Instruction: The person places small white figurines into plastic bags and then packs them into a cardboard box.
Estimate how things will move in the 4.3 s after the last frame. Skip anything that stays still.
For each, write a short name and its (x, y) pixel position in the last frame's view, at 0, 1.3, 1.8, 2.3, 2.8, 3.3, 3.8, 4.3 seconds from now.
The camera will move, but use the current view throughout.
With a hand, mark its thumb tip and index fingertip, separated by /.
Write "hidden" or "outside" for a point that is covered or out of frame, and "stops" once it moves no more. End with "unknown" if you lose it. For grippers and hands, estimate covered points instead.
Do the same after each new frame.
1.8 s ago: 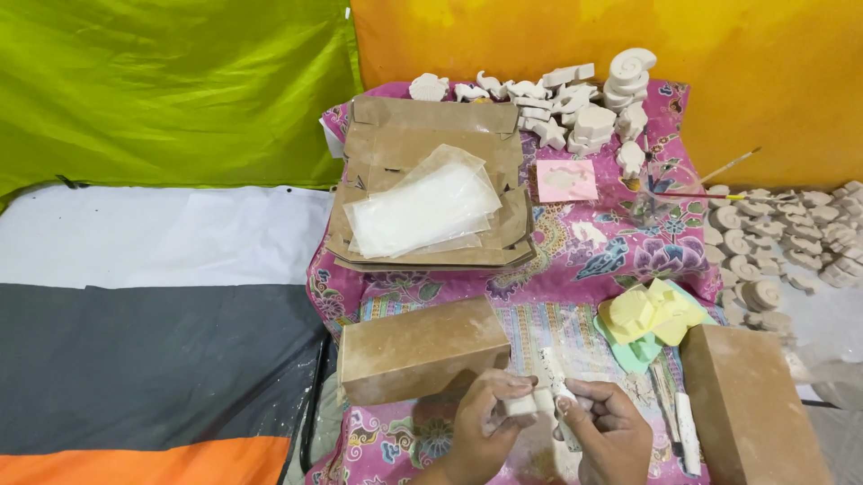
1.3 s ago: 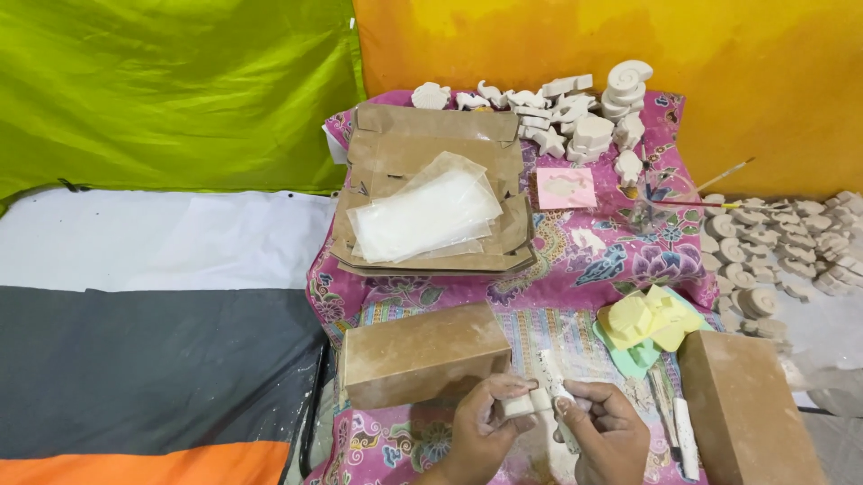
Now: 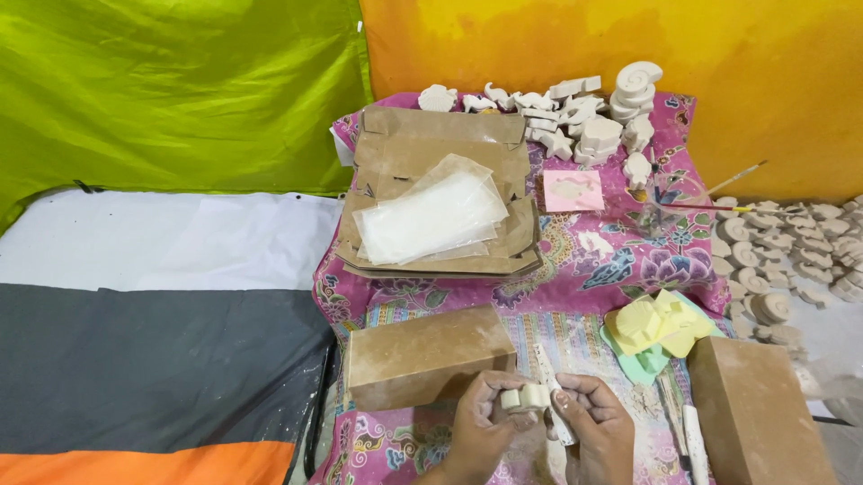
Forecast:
small white plaster figurine: (525, 397) (525, 407) (514, 395) (516, 402) (508, 390) (514, 403) stops
white rolled sandpaper stick: (553, 393) (544, 408) (546, 405) stops
left hand: (533, 423)/(518, 386) (528, 425)/(521, 397) (522, 415)/(508, 387) (525, 418)/(512, 391) (521, 412)/(505, 384) (526, 423)/(505, 391) (517, 414)/(501, 383) (522, 420)/(504, 387)
right hand: (562, 400)/(559, 383) (551, 420)/(552, 399) (552, 414)/(553, 395) (542, 409)/(547, 388) (545, 411)/(550, 391) (550, 404)/(549, 386) (548, 412)/(547, 392) (546, 414)/(543, 399)

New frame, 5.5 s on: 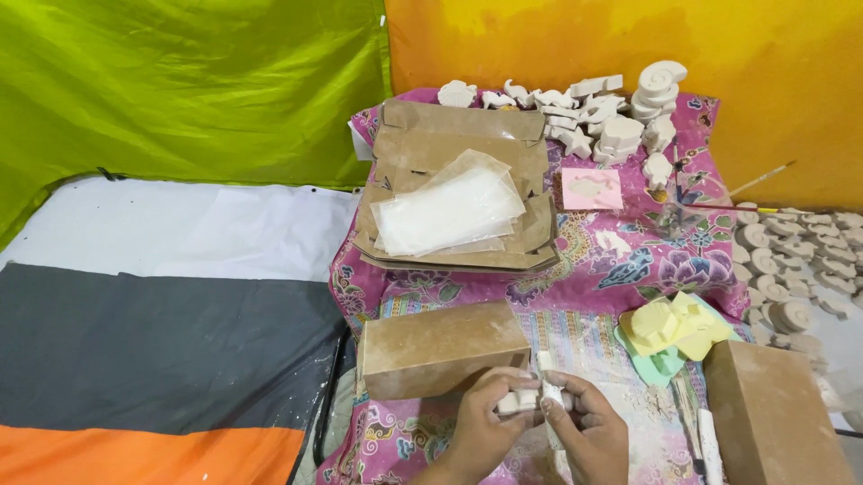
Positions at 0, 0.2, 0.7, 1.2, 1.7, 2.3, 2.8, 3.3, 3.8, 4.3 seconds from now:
white rolled sandpaper stick: (553, 401) (553, 406) (553, 397) (550, 404) (560, 400) (560, 399) (576, 388) (560, 412) (572, 410) (561, 400)
left hand: (543, 418)/(537, 390) (528, 405)/(524, 374) (533, 409)/(528, 380) (533, 410)/(529, 381) (537, 413)/(531, 380) (527, 404)/(533, 374) (525, 396)/(533, 372) (524, 387)/(533, 377) stops
right hand: (547, 411)/(551, 377) (554, 415)/(554, 380) (555, 404)/(556, 373) (550, 409)/(551, 376) (567, 402)/(568, 373) (566, 407)/(563, 372) (575, 406)/(579, 370) (560, 414)/(559, 379) (566, 418)/(569, 383) (553, 411)/(558, 378)

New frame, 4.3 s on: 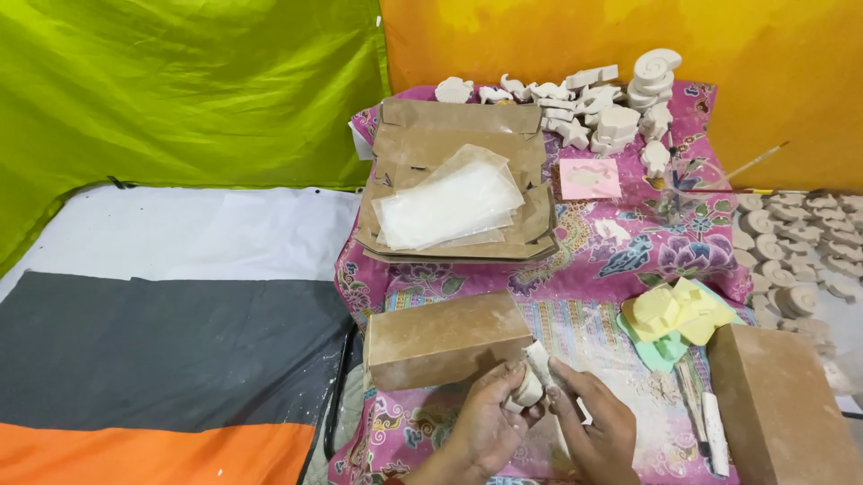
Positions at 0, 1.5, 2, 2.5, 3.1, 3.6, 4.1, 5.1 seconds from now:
small white plaster figurine: (526, 388) (518, 375) (513, 374) (514, 374) (503, 370) (507, 370) (514, 374) (513, 374)
white rolled sandpaper stick: (556, 385) (558, 364) (546, 380) (537, 387) (521, 384) (524, 392) (525, 388) (538, 403)
left hand: (519, 369)/(528, 364) (507, 366)/(521, 354) (498, 357)/(519, 351) (507, 365)/(512, 353) (490, 358)/(503, 352) (493, 359)/(507, 351) (501, 361)/(517, 356) (490, 349)/(528, 341)
right hand: (549, 396)/(553, 363) (551, 378)/(554, 345) (542, 399)/(544, 365) (534, 404)/(529, 369) (532, 404)/(524, 380) (536, 412)/(524, 390) (537, 408)/(531, 384) (532, 407)/(538, 383)

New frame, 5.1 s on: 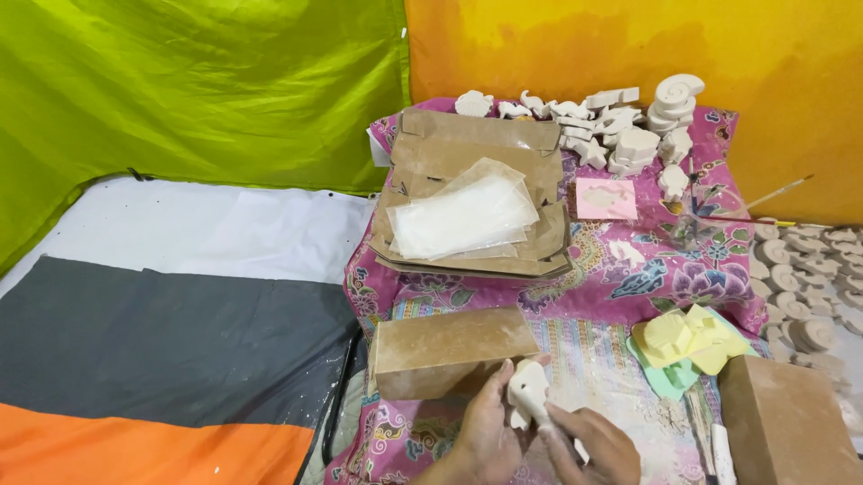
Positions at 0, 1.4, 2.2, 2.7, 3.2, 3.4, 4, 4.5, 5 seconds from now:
small white plaster figurine: (526, 392) (531, 399) (536, 403) (525, 387) (569, 376) (576, 430) (583, 410) (574, 401) (584, 424)
white rolled sandpaper stick: (552, 424) (566, 384) (576, 379) (614, 412) (622, 426) (626, 434) stops
left hand: (504, 365)/(543, 360) (511, 370)/(543, 372) (514, 372)/(554, 372) (502, 359)/(533, 363) (562, 409)/(564, 396) (552, 408)/(577, 404) (563, 399)/(582, 399) (576, 400)/(573, 396) (573, 394)/(595, 402)
right hand: (545, 428)/(552, 404) (554, 404)/(556, 378) (569, 391)/(569, 366) (619, 436)/(622, 411) (583, 352)/(572, 315) (618, 345)/(613, 317) (625, 393)/(577, 362) (581, 420)/(589, 399) (595, 436)/(590, 380)

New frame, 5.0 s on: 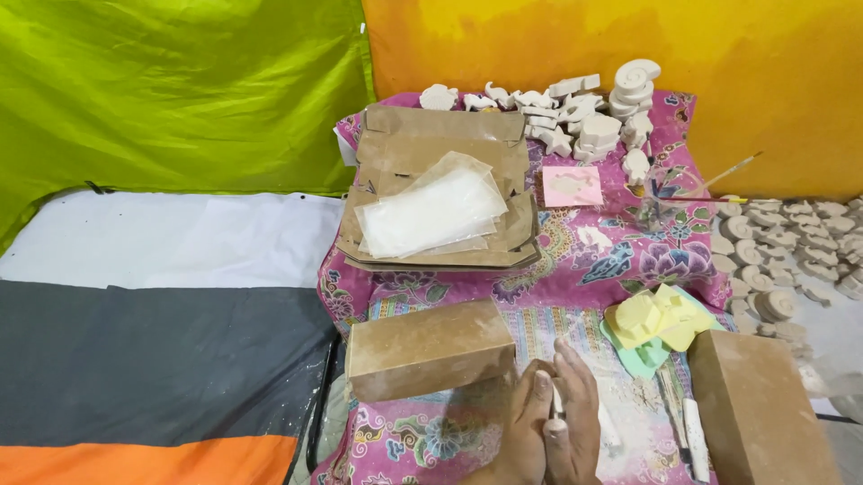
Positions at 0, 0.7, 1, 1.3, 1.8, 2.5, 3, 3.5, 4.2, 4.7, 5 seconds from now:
small white plaster figurine: (556, 404) (533, 394) (525, 390) (515, 386) (606, 370) (530, 378) (509, 345) (531, 357) (545, 335) (604, 389) hidden
clear plastic bag: (430, 213) (430, 213) (430, 213) (430, 213) (430, 213) (430, 213) (428, 206) (428, 197) (462, 229) (538, 327) (560, 378)
left hand: (544, 376)/(566, 382) (539, 374)/(552, 342) (543, 377)/(559, 343) (513, 357)/(537, 328) (609, 441)/(613, 414) (463, 424)/(452, 335) (385, 215)/(365, 200) (374, 198)/(372, 195) (471, 238)/(466, 232) (421, 332)/(419, 320) (469, 423)/(467, 401)
right hand: (564, 414)/(559, 360) (546, 397)/(557, 337) (545, 388)/(556, 328) (547, 447)/(537, 410) (633, 369)/(619, 336) (535, 385)/(528, 353) (511, 344)/(494, 320) (537, 358)/(523, 334) (563, 341)/(555, 287) (640, 376)/(590, 364) (597, 382)/(579, 374)

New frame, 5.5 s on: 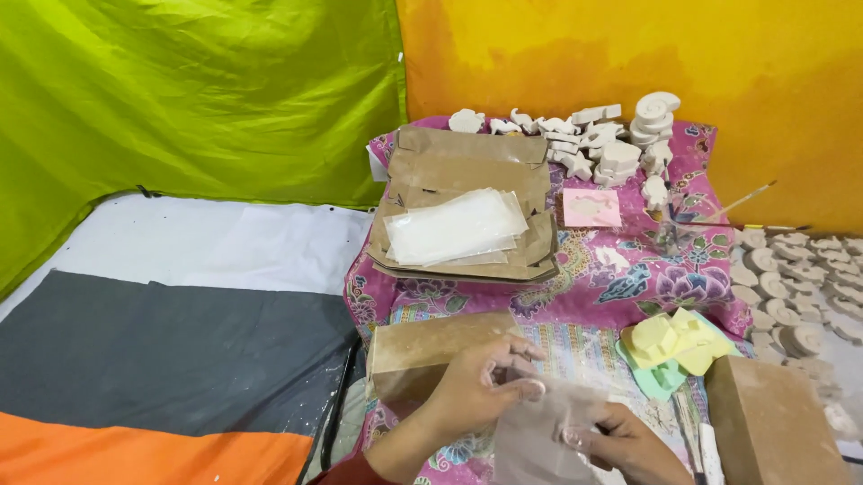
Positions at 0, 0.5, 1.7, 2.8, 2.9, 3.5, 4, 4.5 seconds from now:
small white plaster figurine: hidden hidden hidden (581, 367) (590, 366) (572, 335) hidden hidden
clear plastic bag: (546, 434) (596, 357) (513, 356) (517, 350) (516, 342) (556, 348) (579, 348) (685, 270)
left hand: (538, 395)/(536, 370) (515, 383)/(511, 364) (540, 411)/(526, 384) (516, 377)/(525, 348) (522, 373)/(534, 338) (547, 356)/(565, 316) (572, 332)/(592, 317) (640, 201)/(655, 180)
right hand: (572, 435)/(559, 424) (647, 366)/(633, 358) (547, 419)/(544, 417) (597, 395)/(575, 341) (602, 397)/(597, 331) (569, 354)/(587, 328) (593, 337)/(588, 327) (678, 216)/(687, 208)

